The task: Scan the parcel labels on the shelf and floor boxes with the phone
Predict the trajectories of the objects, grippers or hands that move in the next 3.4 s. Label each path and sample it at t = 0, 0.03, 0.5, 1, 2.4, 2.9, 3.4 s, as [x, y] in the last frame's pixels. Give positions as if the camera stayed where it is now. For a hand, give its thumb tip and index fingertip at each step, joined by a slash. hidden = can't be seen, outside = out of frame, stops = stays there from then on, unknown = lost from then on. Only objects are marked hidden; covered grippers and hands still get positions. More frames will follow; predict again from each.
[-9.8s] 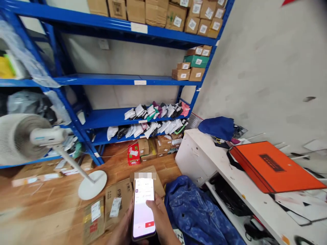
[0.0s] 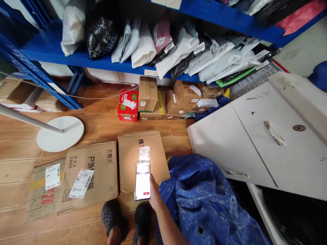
smartphone: hidden hidden [143, 173] [144, 173] [125, 210] [124, 209] [126, 203]

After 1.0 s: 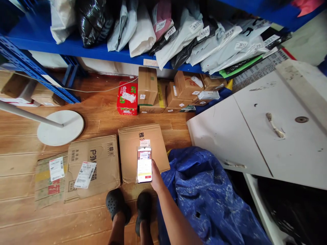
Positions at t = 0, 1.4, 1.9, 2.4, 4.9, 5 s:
smartphone: [145, 165] [127, 199] [127, 198] [128, 193] outside [86, 242]
right hand: [151, 160]/[145, 158] [132, 222]/[127, 187] [130, 220]/[126, 184] [131, 215]/[129, 179] [107, 231]/[97, 227] [98, 226]/[90, 221]

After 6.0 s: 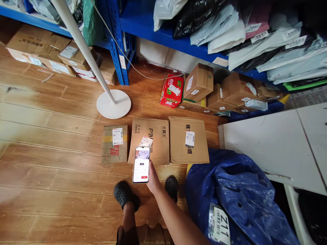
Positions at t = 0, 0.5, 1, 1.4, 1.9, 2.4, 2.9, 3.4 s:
smartphone: [142, 165] [142, 166] [143, 175] [137, 182] [124, 192] [119, 172] [115, 151] [113, 150]
left hand: [129, 185]/[130, 182] [128, 186]/[131, 183] [132, 185]/[130, 181] [140, 189]/[135, 184] [141, 192]/[139, 181] [130, 185]/[129, 183] [127, 212]/[124, 207] [126, 184]/[125, 184]
right hand: [151, 160]/[141, 158] [151, 161]/[142, 159] [146, 192]/[144, 165] [140, 200]/[136, 172] [128, 207]/[124, 182] [123, 166]/[120, 164] [118, 146]/[116, 146] [117, 144]/[115, 144]

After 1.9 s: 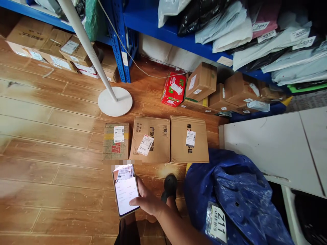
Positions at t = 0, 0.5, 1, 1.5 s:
smartphone: [126, 189] [120, 169] [116, 149] [115, 148]
left hand: [141, 189]/[139, 178] [131, 181]/[129, 180] [127, 207]/[124, 203] [127, 181]/[125, 180]
right hand: [130, 204]/[126, 179] [125, 163]/[122, 162] [120, 144]/[117, 144] [118, 142]/[116, 142]

